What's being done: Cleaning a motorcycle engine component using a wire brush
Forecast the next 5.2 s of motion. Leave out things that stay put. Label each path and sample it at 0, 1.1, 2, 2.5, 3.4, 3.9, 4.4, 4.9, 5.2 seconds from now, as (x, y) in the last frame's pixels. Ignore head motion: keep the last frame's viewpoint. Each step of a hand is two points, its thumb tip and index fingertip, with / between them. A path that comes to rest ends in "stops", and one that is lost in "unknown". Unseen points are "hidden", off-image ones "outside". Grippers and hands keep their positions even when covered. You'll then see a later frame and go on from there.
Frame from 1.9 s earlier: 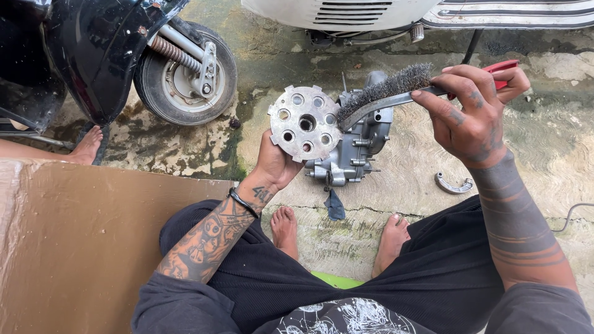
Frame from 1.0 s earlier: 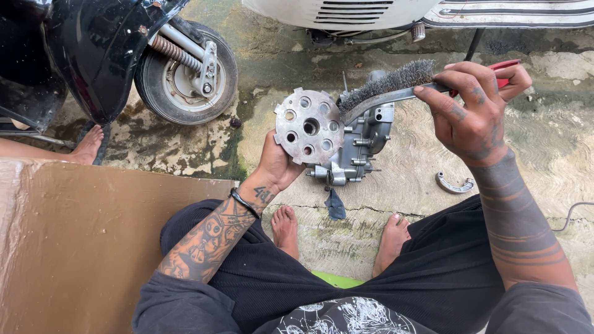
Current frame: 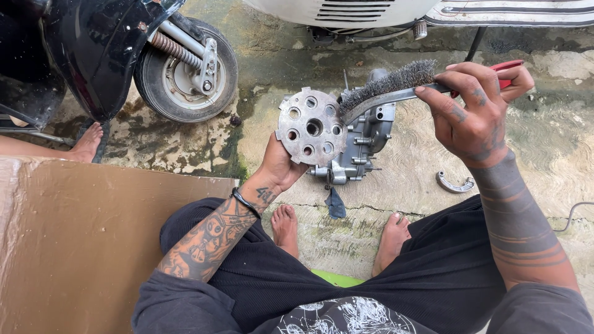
round metal clutch basket with holes: (312, 127) (316, 130) (319, 131) (325, 135) (327, 137) (334, 140) (335, 146) stops
wire brush with red handle: (426, 87) (417, 91) (401, 96) (365, 126) (354, 140) (370, 106) (351, 144) (358, 122) (349, 139)
left hand: (295, 123)/(313, 115) (300, 125)/(318, 121) (303, 125)/(322, 122) (313, 129)/(324, 132) (324, 128)/(329, 141) (324, 142)/(331, 146) (331, 135)/(335, 147) (329, 146)/(333, 154) (330, 147)/(329, 154)
right hand: (429, 87)/(416, 94) (420, 87)/(411, 90) (416, 94)/(407, 90) (370, 127)/(364, 119) (358, 141)/(351, 131) (371, 117)/(367, 107) (356, 145)/(350, 136) (362, 130)/(356, 119) (355, 140)/(349, 131)

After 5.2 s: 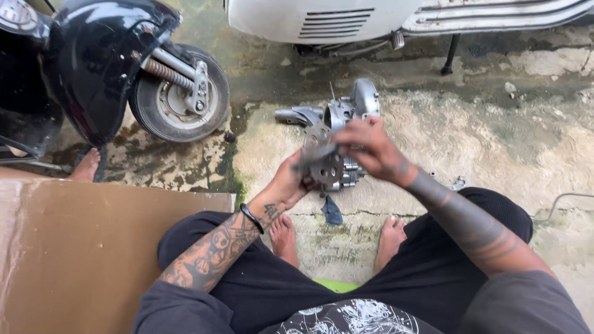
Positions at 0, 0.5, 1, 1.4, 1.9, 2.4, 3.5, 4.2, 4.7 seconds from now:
round metal clutch basket with holes: (322, 157) (322, 150) (311, 147) (311, 145) (313, 149) (310, 145) (311, 145) (307, 146) (305, 145)
wire brush with red handle: (334, 146) (350, 119) (331, 160) (343, 124) (337, 145) (343, 126) (348, 121) (340, 135) (338, 141)
left hand: (318, 155)/(317, 161) (313, 153)/(313, 164) (312, 140)/(317, 152) (314, 146)/(314, 152) (310, 134)/(317, 152) (303, 141)/(307, 151) (307, 147)/(307, 158) (307, 139)/(315, 147) (301, 144)/(302, 152)
right hand: (340, 146)/(334, 138) (352, 133)/(345, 123) (341, 152)/(331, 146) (351, 131)/(342, 122) (345, 148)/(335, 139) (349, 134)/(342, 124) (350, 132)/(342, 123) (344, 143)/(339, 135) (348, 144)/(339, 136)

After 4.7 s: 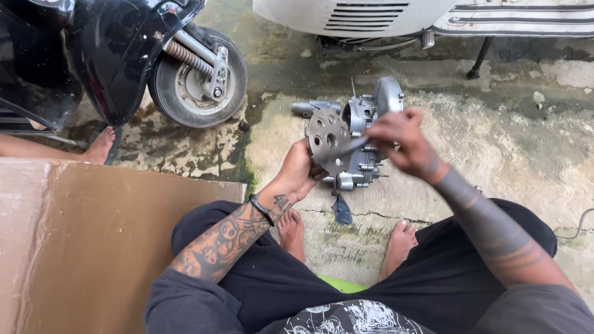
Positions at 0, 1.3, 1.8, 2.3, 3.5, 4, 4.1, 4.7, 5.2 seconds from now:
round metal clutch basket with holes: (329, 141) (323, 134) (320, 132) (320, 131) (332, 148) (336, 151) (338, 150) (342, 156) (343, 155)
wire brush with red handle: (364, 140) (355, 149) (362, 139) (370, 128) (354, 165) (361, 147) (381, 116) (385, 114) (352, 175)
left hand: (325, 139)/(326, 148) (318, 132)/(313, 144) (314, 131)/(310, 144) (311, 135)/(304, 145) (327, 142)/(336, 150) (333, 138)/(342, 150) (335, 135)/(338, 151) (336, 133)/(341, 151) (335, 147)/(344, 153)
right hand: (373, 144)/(366, 134) (365, 146)/(358, 139) (367, 146)/(360, 137) (377, 134)/(371, 124) (367, 156)/(357, 154) (370, 147)/(365, 145) (380, 127)/(377, 124) (387, 124)/(382, 119) (369, 158)/(362, 160)

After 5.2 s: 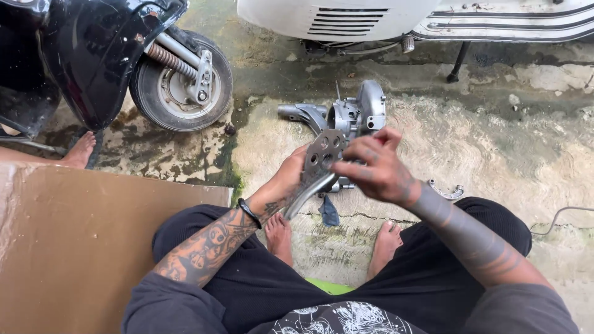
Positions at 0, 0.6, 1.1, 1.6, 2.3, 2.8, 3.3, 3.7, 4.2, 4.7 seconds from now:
round metal clutch basket with holes: (325, 158) (324, 161) (325, 161) (320, 158) (311, 147) (305, 142) (302, 139) (300, 139) (298, 138) (292, 134)
wire brush with red handle: (332, 176) (333, 169) (359, 119) (329, 177) (332, 170) (360, 122) (338, 161) (359, 124) (344, 153) (356, 126)
left hand: (316, 150)/(326, 156) (321, 148)/(334, 155) (319, 151)/(321, 160) (317, 143)/(323, 157) (310, 133)/(321, 142) (298, 134)/(305, 144) (292, 130)/(301, 138) (289, 131)/(300, 136) (284, 129)/(297, 132) (278, 127)/(293, 128)
right hand: (348, 159)/(342, 162) (346, 157)/(341, 156) (362, 129)/(356, 125) (345, 162)/(336, 160) (349, 153)/(337, 156) (361, 132)/(358, 130) (351, 153)/(346, 153) (365, 129)/(360, 127) (354, 145)/(353, 146) (361, 131)/(358, 130)

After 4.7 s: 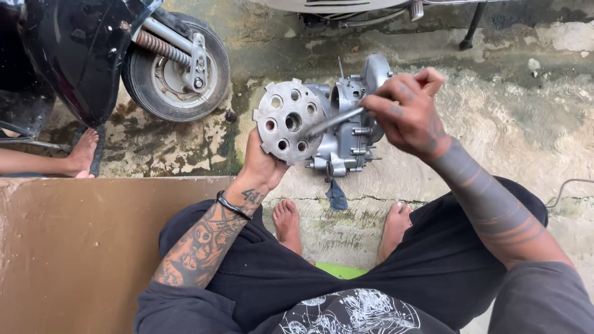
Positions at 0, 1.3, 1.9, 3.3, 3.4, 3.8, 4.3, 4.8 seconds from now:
round metal clutch basket with holes: (291, 122) (289, 120) (286, 120) (300, 129) (299, 128) (303, 132) (312, 138) (319, 143)
wire brush with red handle: (360, 109) (343, 139) (347, 129) (334, 151) (356, 110) (359, 111) (357, 109) (343, 141)
left hand: (275, 114)/(292, 114) (271, 115)/(286, 115) (269, 112)/(285, 111) (294, 123)/(306, 121) (298, 128)/(305, 125) (298, 125)/(314, 127) (304, 127)/(322, 132) (317, 129)/(331, 131)
right hand: (365, 116)/(362, 114) (355, 128)/(352, 128) (356, 122)/(353, 120) (351, 135)/(345, 137) (368, 109)/(356, 112) (364, 118)/(358, 118) (364, 110)/(360, 109) (358, 129)/(352, 128)

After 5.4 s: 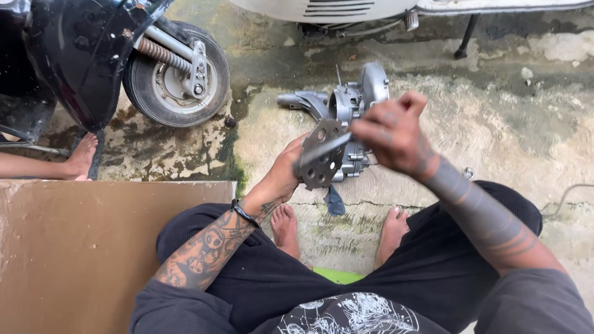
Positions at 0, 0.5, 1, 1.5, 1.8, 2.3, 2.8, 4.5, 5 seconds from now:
round metal clutch basket with holes: (322, 154) (324, 159) (326, 157) (314, 148) (306, 140) (303, 130) (302, 127) (340, 155) hidden
wire brush with red handle: (350, 135) (354, 141) (382, 126) (377, 131) (374, 115) (344, 133) (340, 135) hidden hidden
left hand: (316, 139)/(330, 143) (320, 141)/(330, 147) (321, 144)/(321, 159) (309, 141)/(321, 145) (300, 134)/(312, 138) (293, 128)/(303, 130) (285, 117)/(296, 116) (323, 143)/(336, 125) unknown
right hand: (361, 129)/(356, 129) (364, 133)/(361, 130) (382, 136)/(375, 132) (380, 138)/(371, 131) (375, 126)/(364, 118) (355, 127)/(346, 125) (350, 129)/(342, 126) (590, 137)/(586, 155) unknown

